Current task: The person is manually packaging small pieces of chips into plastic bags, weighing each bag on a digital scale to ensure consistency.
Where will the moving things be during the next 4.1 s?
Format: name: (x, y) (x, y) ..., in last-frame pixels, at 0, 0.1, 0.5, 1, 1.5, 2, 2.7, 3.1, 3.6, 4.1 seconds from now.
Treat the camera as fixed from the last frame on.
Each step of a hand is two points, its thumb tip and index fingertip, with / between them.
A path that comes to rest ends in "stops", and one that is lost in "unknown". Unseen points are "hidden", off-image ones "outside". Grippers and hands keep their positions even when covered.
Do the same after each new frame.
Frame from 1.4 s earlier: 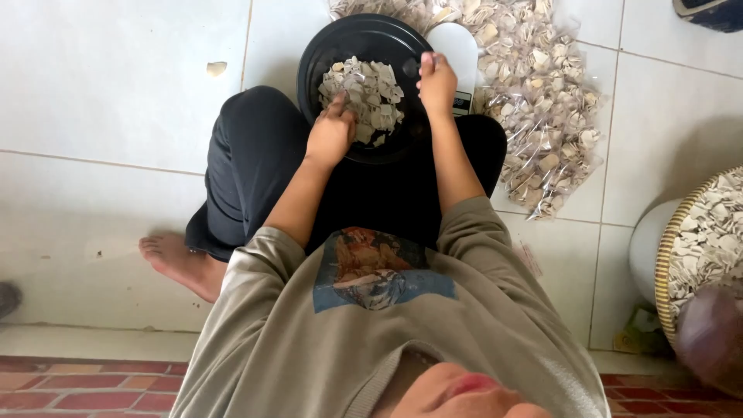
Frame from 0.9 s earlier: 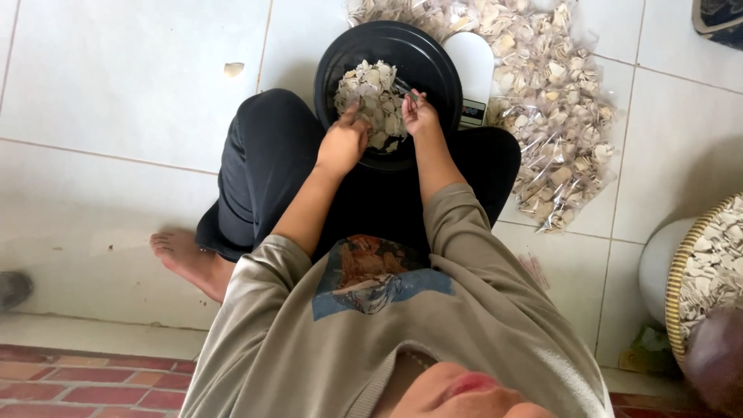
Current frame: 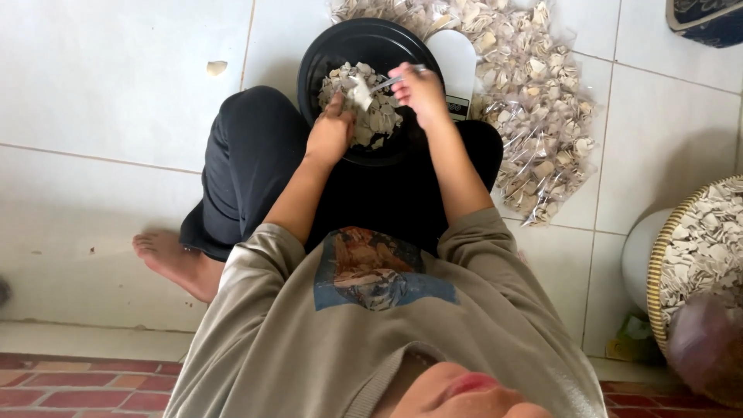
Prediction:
metal spoon: (382, 85) (371, 87) (404, 80) (375, 88) (378, 75) (370, 70) (393, 76) (370, 82) (383, 58) (366, 75)
right hand: (402, 65)/(388, 74) (379, 75)/(370, 81) (418, 74)/(410, 73) (391, 86)/(380, 86) (406, 71)/(392, 72) (380, 43)/(369, 60) (412, 69)/(403, 69) (391, 84)/(381, 80) (418, 53)/(403, 54) (370, 65)/(361, 74)

